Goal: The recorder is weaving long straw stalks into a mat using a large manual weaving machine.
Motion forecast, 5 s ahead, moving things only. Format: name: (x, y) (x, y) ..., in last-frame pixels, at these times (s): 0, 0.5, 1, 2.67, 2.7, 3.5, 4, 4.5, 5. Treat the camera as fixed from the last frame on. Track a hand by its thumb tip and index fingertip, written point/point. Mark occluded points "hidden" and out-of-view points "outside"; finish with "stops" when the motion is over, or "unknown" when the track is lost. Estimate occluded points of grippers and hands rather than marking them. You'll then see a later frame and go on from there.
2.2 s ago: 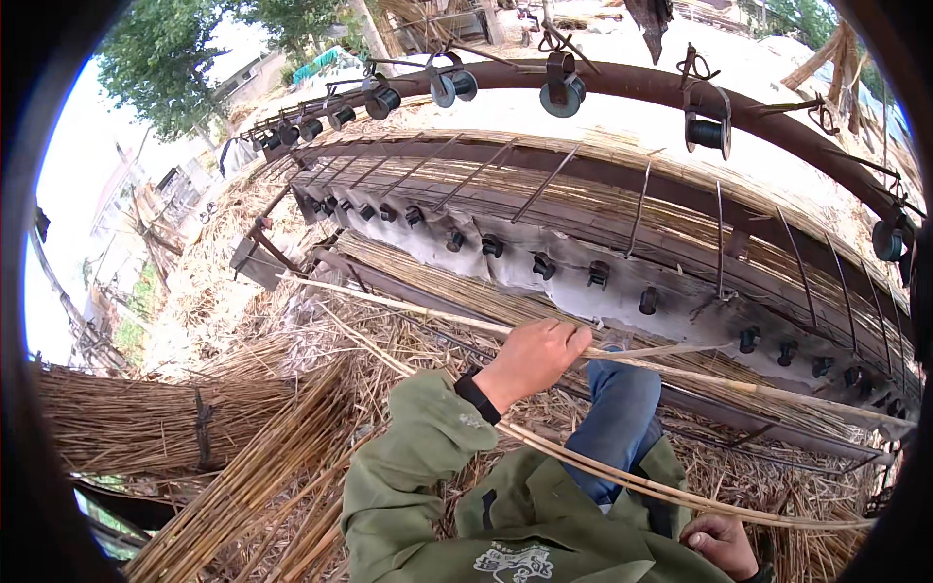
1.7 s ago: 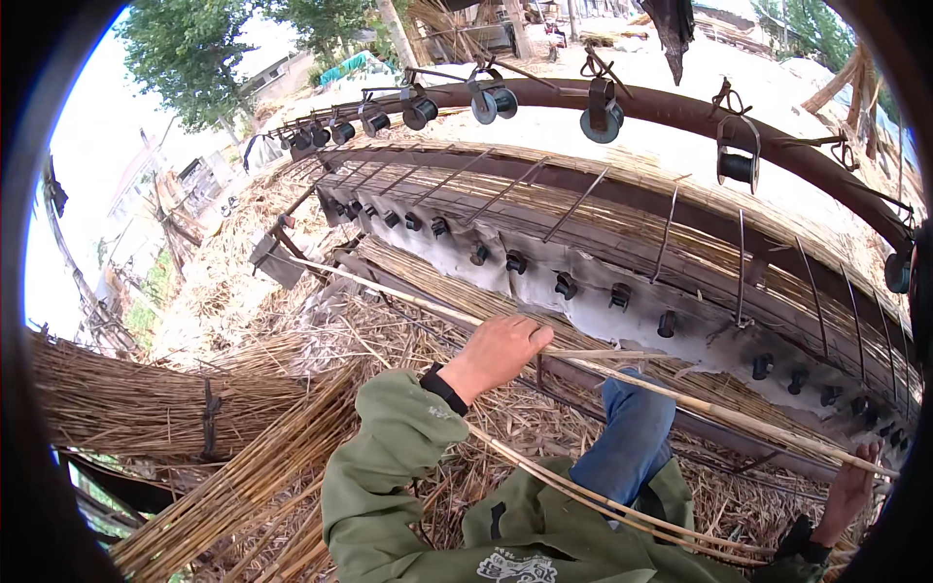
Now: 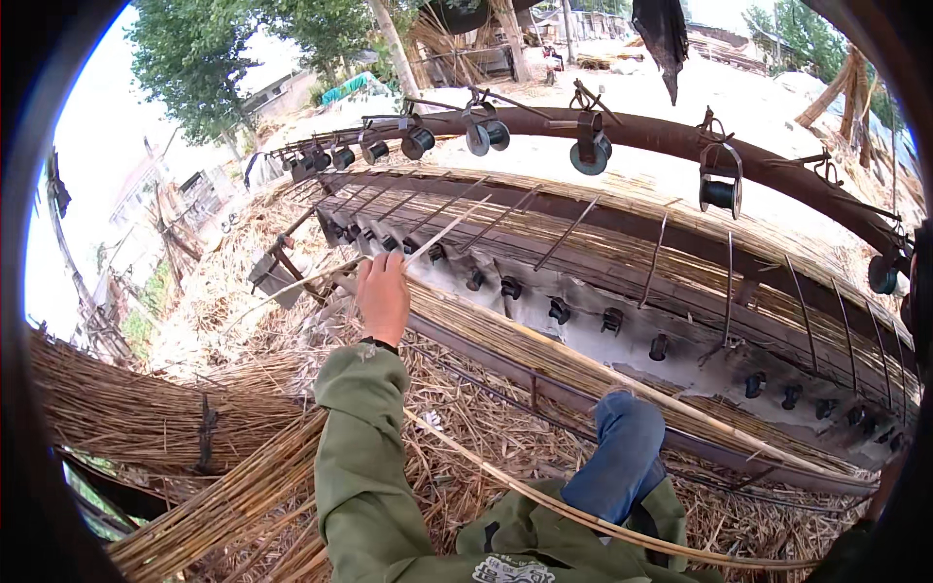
pair of long straw stalks: (561, 354) (588, 421) (585, 407) (511, 396) (511, 398) (519, 378) (520, 383) (523, 375) (509, 386)
left hand: (401, 276)/(401, 262) (467, 366)/(471, 360) (477, 389)/(478, 384) (537, 398)/(541, 403) (528, 394)/(533, 400) (481, 328)/(493, 333) (477, 328)/(488, 331) (476, 318)/(489, 325) (449, 326)/(458, 323)

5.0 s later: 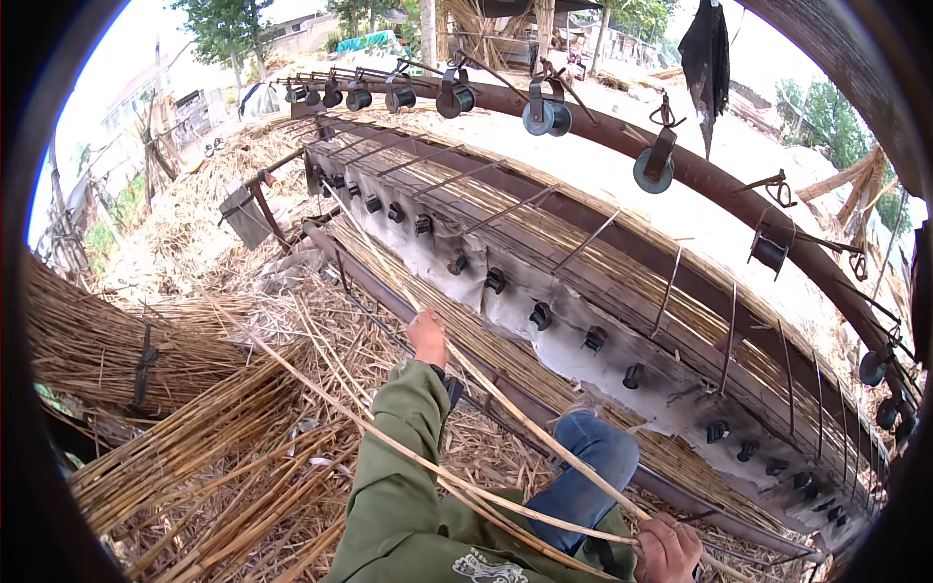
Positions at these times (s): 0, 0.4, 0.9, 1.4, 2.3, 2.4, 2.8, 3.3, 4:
pair of long straw stalks: (488, 394) (481, 419) (526, 392) (512, 389) (507, 370) (510, 371) (489, 364) (505, 362) (467, 364)
left hand: (424, 311)/(434, 309) (394, 312)/(407, 307) (462, 335)/(470, 345) (436, 320)/(444, 324) (431, 289)/(437, 287) (429, 288)/(436, 286) (410, 275)/(412, 276) (432, 277)/(434, 273) (379, 270)/(382, 266)
right hand: (648, 543)/(651, 534) (681, 545)/(684, 535) (736, 543)/(734, 532) (715, 520)/(710, 512) (639, 473)/(646, 456) (637, 469)/(644, 451) (597, 444)/(600, 426) (623, 463)/(627, 442) (587, 452)/(586, 430)

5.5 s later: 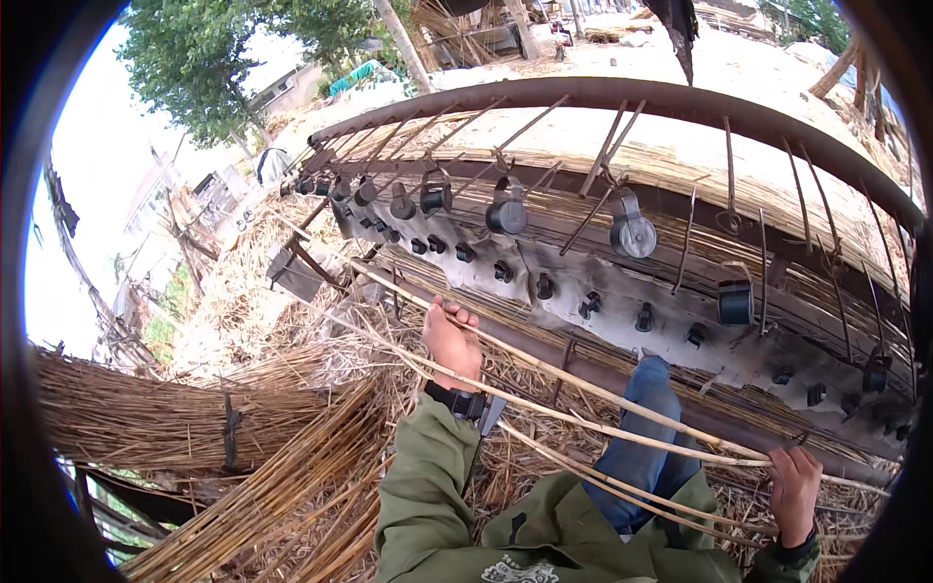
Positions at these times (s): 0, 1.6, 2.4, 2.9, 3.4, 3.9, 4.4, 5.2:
thick long straw stalk: (583, 469) (755, 560) (682, 549) (694, 555) (613, 509) (714, 535) (649, 517) (583, 431)
thin long straw stalk: (583, 478) (760, 565) (688, 554) (698, 561) (624, 517) (721, 540) (657, 519) (582, 439)
left hand: (435, 303)/(442, 295) (651, 536)/(657, 531) (659, 534)/(663, 527) (661, 539)/(671, 529) (662, 529)/(670, 518) (662, 525)/(672, 511) (660, 530)/(671, 509) (608, 449)/(618, 440)
right hand: (778, 470)/(780, 451) (882, 447)/(879, 439) (897, 310)/(890, 306) (877, 365)/(868, 377) (700, 542)/(713, 526) (696, 534)/(702, 531) (708, 527)/(714, 522) (768, 512)/(770, 506)

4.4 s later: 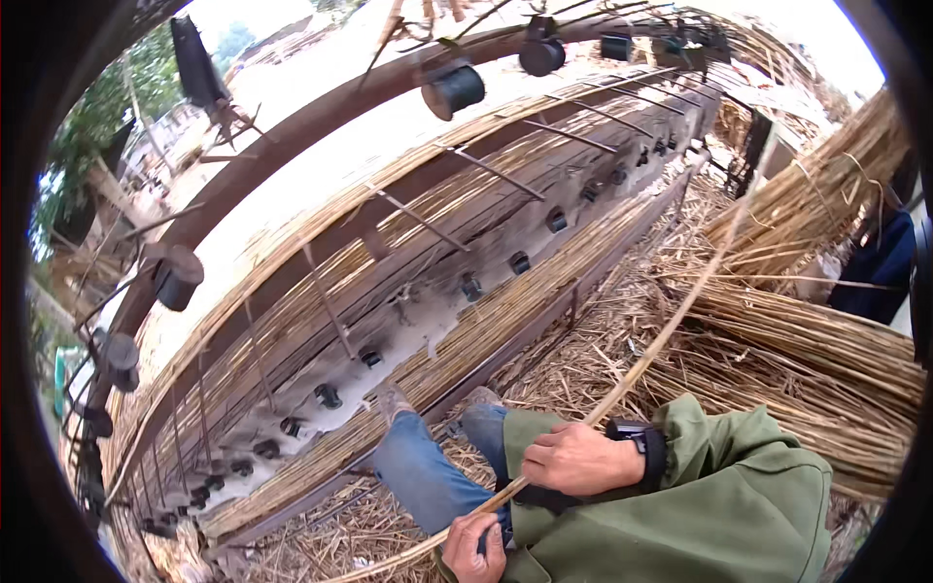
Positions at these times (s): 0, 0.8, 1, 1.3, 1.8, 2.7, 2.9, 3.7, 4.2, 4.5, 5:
thick long straw stalk: (532, 475) (381, 532) (377, 527) (375, 532) (603, 346) (391, 556) (372, 544) (352, 507) (265, 454) (252, 458) (255, 466)
thin long straw stalk: (532, 478) (388, 536) (385, 531) (389, 537) (610, 366) (428, 544) (420, 536) (406, 539) (387, 548) stops
left hand: (510, 524)/(494, 508) (400, 526)/(399, 513) (410, 518)/(415, 507) (413, 517)/(420, 511) (389, 521)/(399, 515) (423, 537)/(426, 538) (424, 527)/(427, 528) (426, 521)/(431, 520) (423, 526)/(423, 527) stops
right hand: (545, 476)/(544, 468) (580, 404)/(576, 397) (569, 384)/(565, 377) (575, 371)/(572, 364) (556, 419)/(546, 409) (633, 379)/(630, 373) (626, 368)/(620, 367) (591, 349)/(585, 341) (517, 354)/(506, 344) (472, 368)/(458, 358) (437, 384)/(417, 378)

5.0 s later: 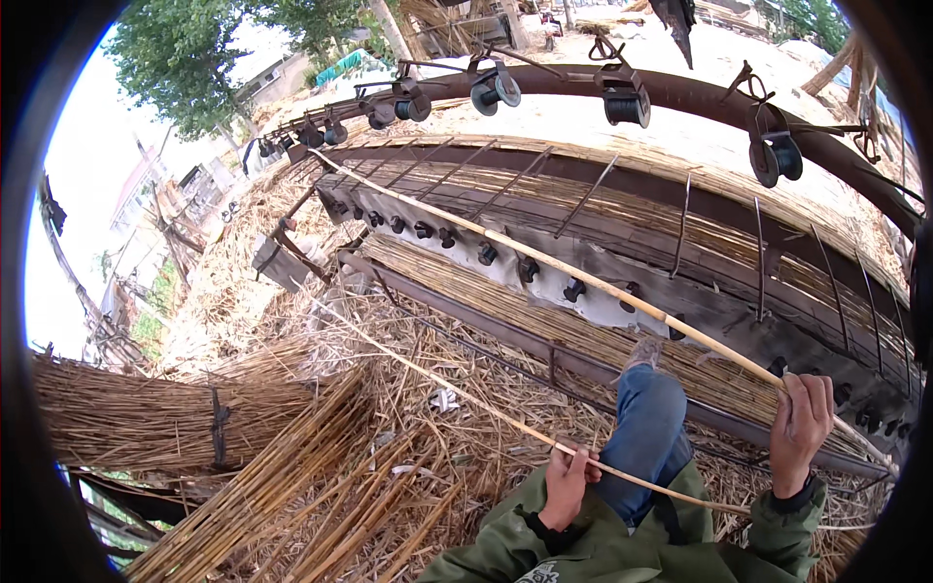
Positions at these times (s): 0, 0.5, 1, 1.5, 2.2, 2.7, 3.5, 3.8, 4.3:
thick long straw stalk: (598, 284) (659, 329) (835, 286) (858, 293) (834, 270) (823, 272) (820, 227) (827, 237) hidden
thin long straw stalk: (539, 436) (552, 433) (708, 491) (728, 495) (713, 519) (709, 514) (695, 511) (699, 517) (585, 430)
left hand: (583, 450)/(580, 447) (588, 450)/(586, 449) (599, 444)/(596, 441) (603, 445)/(598, 441) (605, 446)/(600, 441) (603, 447)/(598, 443) (589, 449)/(582, 450) (597, 459)/(593, 453) (616, 447)/(610, 442)
right hand: (787, 392)/(794, 376) (782, 419)/(793, 401) (789, 272)/(797, 265) (818, 319)/(832, 298) (849, 269)/(843, 278) (836, 291)/(835, 283) (834, 247)/(833, 246) (839, 258)/(836, 250) (707, 501)/(719, 465)

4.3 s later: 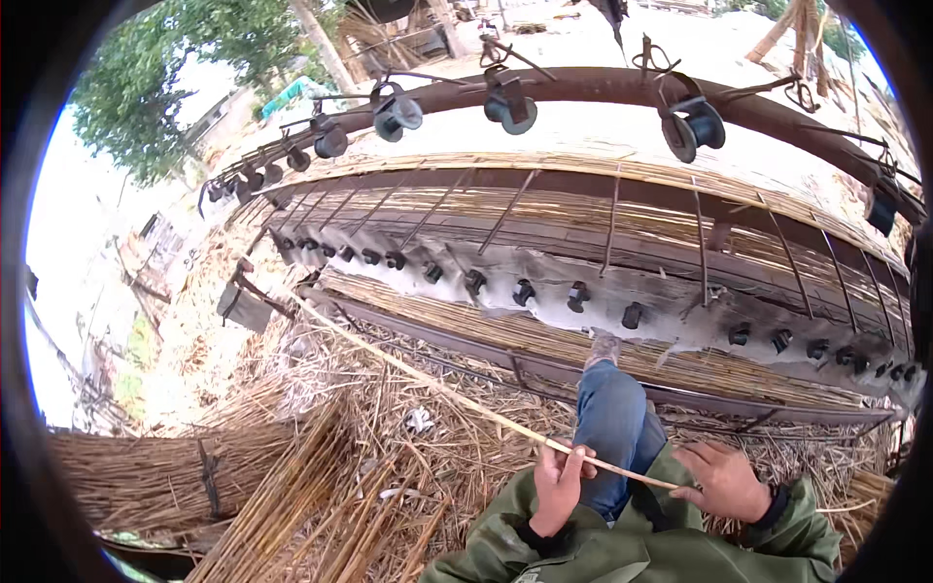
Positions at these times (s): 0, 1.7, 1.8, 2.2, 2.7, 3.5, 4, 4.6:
thin long straw stalk: (539, 439) (724, 470) (634, 465) (524, 411) (512, 352) (518, 301) (517, 317) (813, 287)
left hand: (574, 450)/(568, 446) (525, 443)/(521, 428) (519, 435)/(519, 430) (488, 393)/(490, 391) (483, 324)/(494, 329) (579, 327)/(590, 334) (585, 342)/(592, 345) (574, 386)/(580, 372)
right hand: (679, 489)/(685, 453) (667, 477)/(674, 469) (678, 481)/(682, 472) (722, 466)/(724, 451) (706, 449)/(706, 427) (797, 447)/(799, 431) (799, 438)/(801, 423) (807, 306)/(807, 290)

